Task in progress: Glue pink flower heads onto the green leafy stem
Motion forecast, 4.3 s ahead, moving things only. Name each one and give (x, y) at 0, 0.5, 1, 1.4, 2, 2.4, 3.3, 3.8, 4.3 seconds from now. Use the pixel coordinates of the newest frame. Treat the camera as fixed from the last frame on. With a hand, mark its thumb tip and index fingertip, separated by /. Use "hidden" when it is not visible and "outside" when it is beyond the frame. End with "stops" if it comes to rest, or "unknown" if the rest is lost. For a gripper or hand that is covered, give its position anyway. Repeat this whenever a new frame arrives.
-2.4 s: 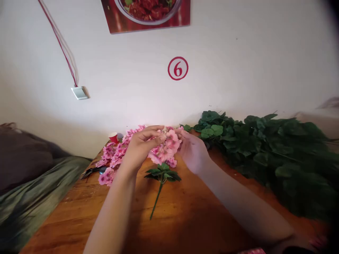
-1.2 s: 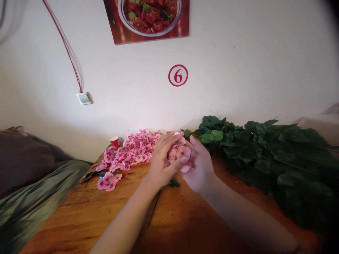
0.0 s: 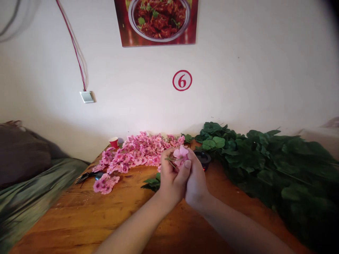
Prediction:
pink flower head cluster: (181, 157) (178, 155) (175, 155) (183, 160) (185, 162) (186, 157) (178, 160) (177, 162) (175, 161)
left hand: (186, 163)/(177, 152) (177, 161)/(174, 157) (179, 160)/(176, 161) (184, 162)/(182, 163) (183, 156)/(183, 154) (186, 156)/(185, 155) (184, 159)/(181, 154) (184, 156)/(183, 155) (181, 154)/(178, 157)
right hand: (185, 151)/(177, 153) (181, 152)/(181, 161) (186, 152)/(188, 165) (184, 152)/(187, 162) (188, 150)/(180, 152) (189, 148)/(179, 154) (189, 148)/(173, 152) unknown

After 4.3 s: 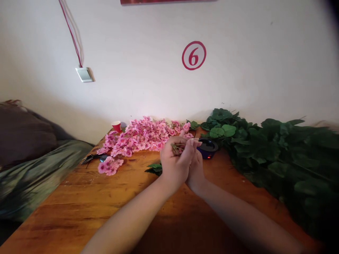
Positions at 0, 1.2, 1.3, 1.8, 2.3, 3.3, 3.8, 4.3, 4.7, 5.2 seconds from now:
pink flower head cluster: (183, 148) (184, 146) (181, 145) (185, 145) (213, 129) (211, 126) (206, 127) (218, 124) (210, 133) (206, 137)
green leafy stem with pink blossoms: (157, 169) (157, 169) (157, 169) (157, 169) (157, 169) (172, 173) (174, 174) (177, 171) stops
left hand: (192, 141)/(188, 145) (192, 145)/(190, 145) (190, 143)/(188, 144) (194, 143)/(192, 143) (162, 121)/(159, 123) (171, 159)/(168, 160) (172, 172)/(172, 173) (170, 164)/(170, 163) (172, 164)/(171, 163) (173, 164)/(174, 163)
right hand: (187, 143)/(176, 147) (195, 139)/(174, 142) (189, 138)/(171, 142) (194, 138)/(182, 156) (227, 115)/(218, 140) (218, 118)/(215, 138) (211, 119)/(218, 141) (217, 116)/(222, 132) (208, 130)/(212, 137) (206, 134)/(207, 139)

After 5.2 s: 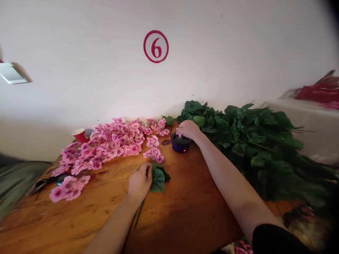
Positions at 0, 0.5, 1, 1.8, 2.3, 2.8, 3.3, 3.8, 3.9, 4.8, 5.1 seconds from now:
pink flower head cluster: (179, 133) (178, 134) (178, 135) (181, 119) (176, 133) (172, 132) (161, 142) (161, 142) (162, 141) (162, 142) (158, 142)
right hand: (178, 130)/(180, 135) (176, 130)/(180, 136) (176, 130)/(180, 136) (182, 114)/(182, 123) (174, 129)/(179, 135) (170, 127)/(177, 134) (156, 138)/(165, 142) (157, 138)/(166, 142) (157, 138)/(167, 141) (155, 142)/(163, 144) (154, 135)/(163, 142)

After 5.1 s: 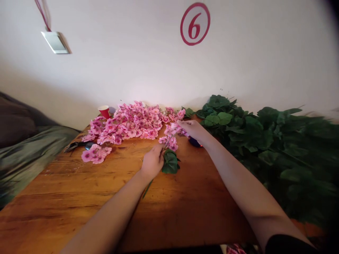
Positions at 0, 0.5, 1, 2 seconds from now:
pink flower head cluster: (179, 129) (175, 130) (182, 142) (180, 147)
green leafy stem with pink blossoms: (166, 160) (152, 157) (154, 163) (157, 166)
left hand: (162, 153)/(165, 151) (153, 149)/(155, 152) (166, 154)/(165, 157) (166, 158)/(169, 162)
right hand: (176, 122)/(183, 130) (170, 137)/(174, 131) (175, 152)/(178, 148) (174, 156)/(178, 158)

